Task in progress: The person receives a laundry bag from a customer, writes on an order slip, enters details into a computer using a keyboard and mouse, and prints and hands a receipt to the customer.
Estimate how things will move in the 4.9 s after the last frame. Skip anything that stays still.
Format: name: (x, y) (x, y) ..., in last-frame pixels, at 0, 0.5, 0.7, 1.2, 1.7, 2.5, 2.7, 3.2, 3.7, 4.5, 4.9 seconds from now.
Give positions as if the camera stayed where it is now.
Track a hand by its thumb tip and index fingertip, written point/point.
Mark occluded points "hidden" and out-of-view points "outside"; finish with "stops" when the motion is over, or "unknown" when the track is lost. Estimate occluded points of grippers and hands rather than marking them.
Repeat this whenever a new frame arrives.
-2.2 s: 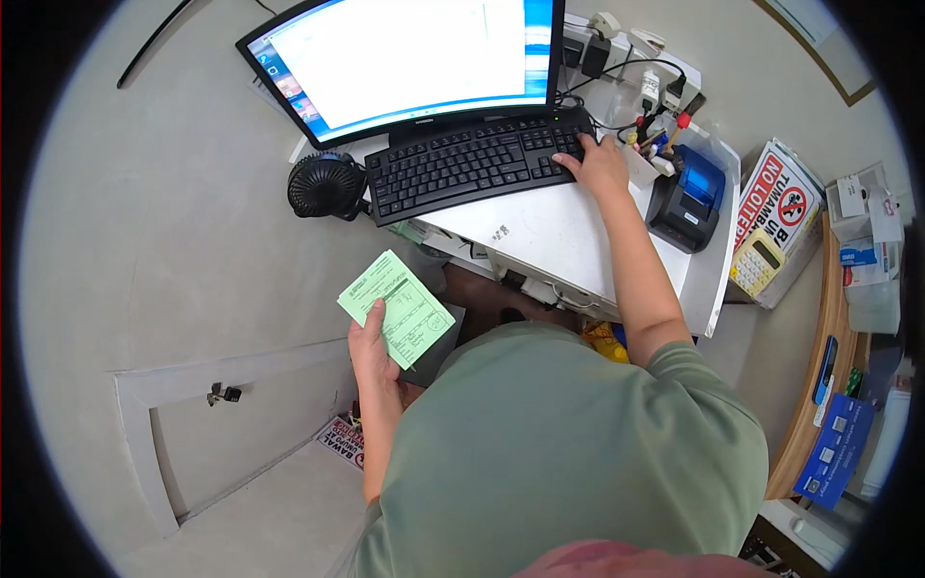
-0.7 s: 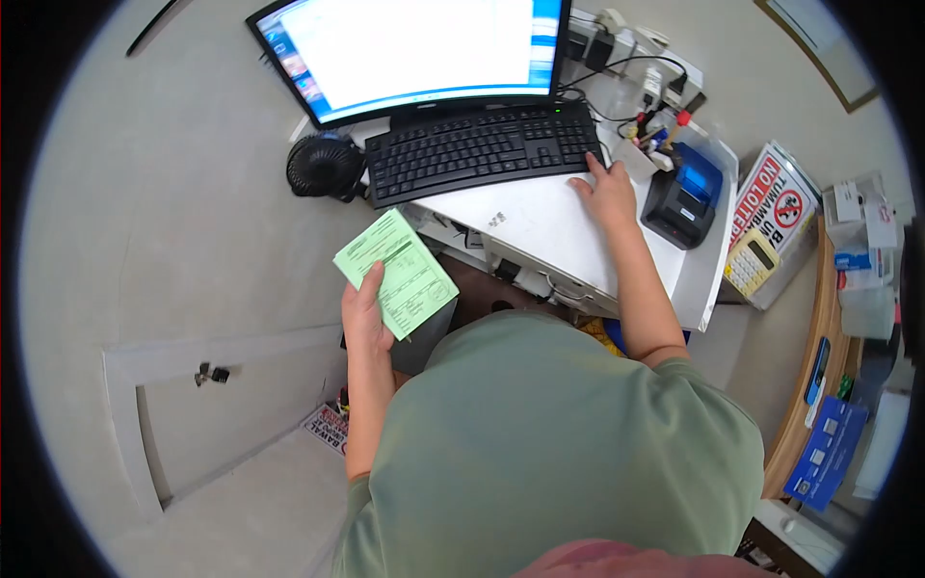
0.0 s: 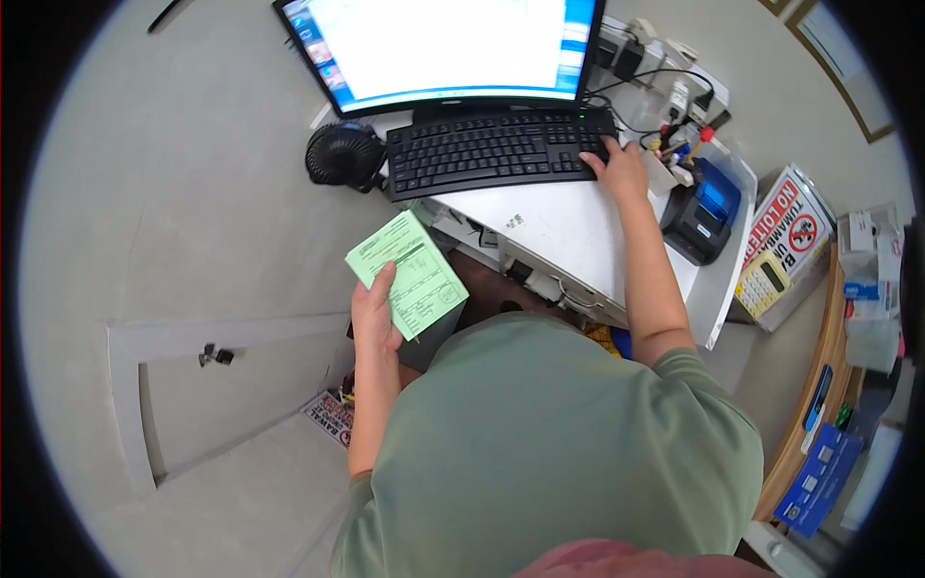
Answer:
stack of green order slips: (408, 275) (403, 272) (404, 269) (398, 269) (399, 267) (403, 267) (401, 270) (388, 286) (363, 331) (368, 384) (367, 404)
left hand: (391, 264)/(393, 252) (387, 259)/(391, 248) (388, 259)/(392, 246) (382, 258)/(389, 244) (382, 255)/(388, 241) (383, 257)/(388, 244) (382, 260)/(387, 246) (369, 278)/(375, 264) (353, 325)/(351, 319) (357, 378)/(355, 373) (359, 399)/(356, 396)
right hand: (583, 154)/(606, 138) (571, 174)/(588, 148) (579, 158)/(600, 137) (582, 156)/(603, 138) (583, 157)/(604, 138) (579, 190)/(598, 166) (580, 170)/(601, 152) (570, 164)/(594, 144) (625, 261)/(641, 238) (630, 272)/(638, 249) (631, 270)/(640, 247)

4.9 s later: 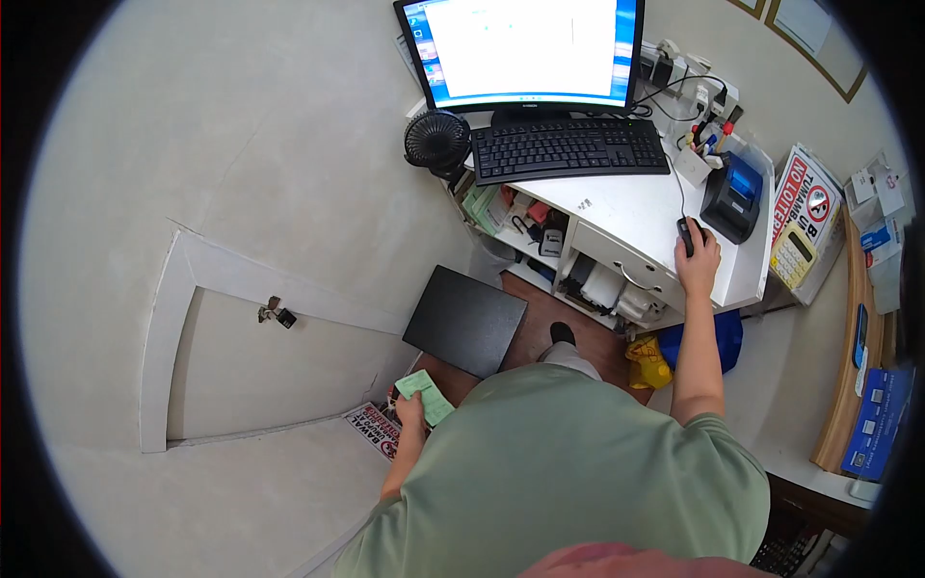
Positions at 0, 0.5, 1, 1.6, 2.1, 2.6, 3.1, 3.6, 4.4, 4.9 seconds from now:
left hand: (418, 390)/(413, 388) (422, 407)/(417, 407) (430, 400)/(425, 400) stops

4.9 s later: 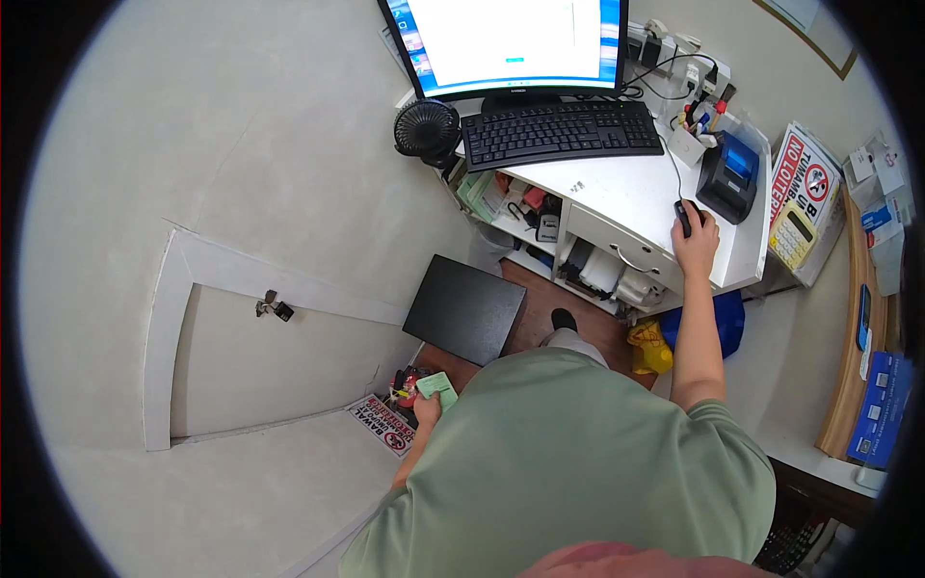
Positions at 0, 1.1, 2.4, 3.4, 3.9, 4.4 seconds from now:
stack of green order slips: (437, 389) (437, 386) (436, 387) (450, 365) stops
left hand: (436, 391)/(430, 389) (435, 388)/(430, 387) (433, 390)/(428, 389) (450, 368)/(445, 368) (451, 376)/(443, 378) (450, 370)/(444, 370)

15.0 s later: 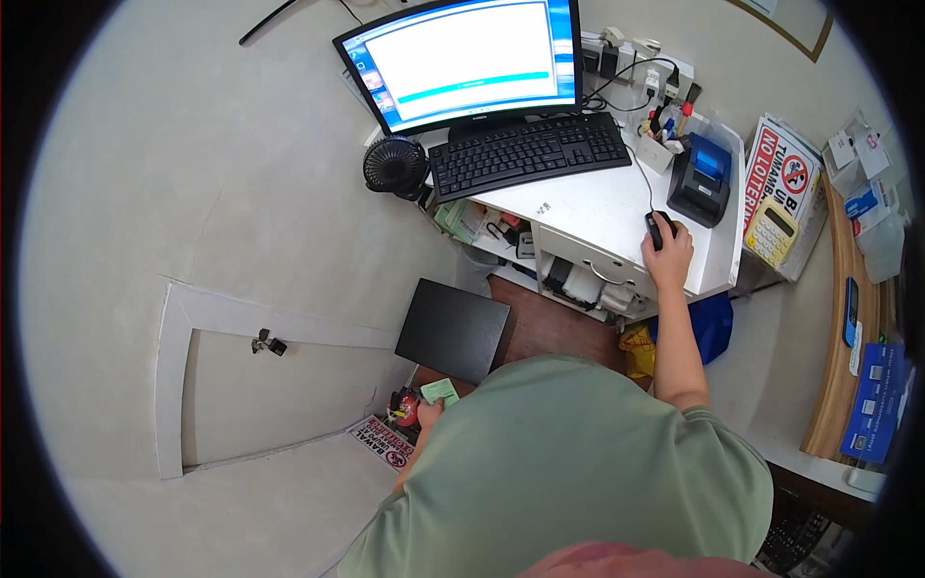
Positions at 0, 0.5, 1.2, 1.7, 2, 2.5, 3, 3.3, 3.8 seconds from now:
stack of green order slips: (439, 392) (439, 391) (439, 394) (437, 396) (435, 398) (435, 399) (426, 410) (420, 414) (431, 393)
left hand: (441, 397)/(434, 400) (441, 395)/(436, 397) (441, 398)/(434, 402) (439, 399)/(434, 399) (436, 402)/(432, 401) (436, 403)/(432, 402) (426, 416)/(421, 414) (423, 420)/(417, 419) (433, 400)/(427, 400)

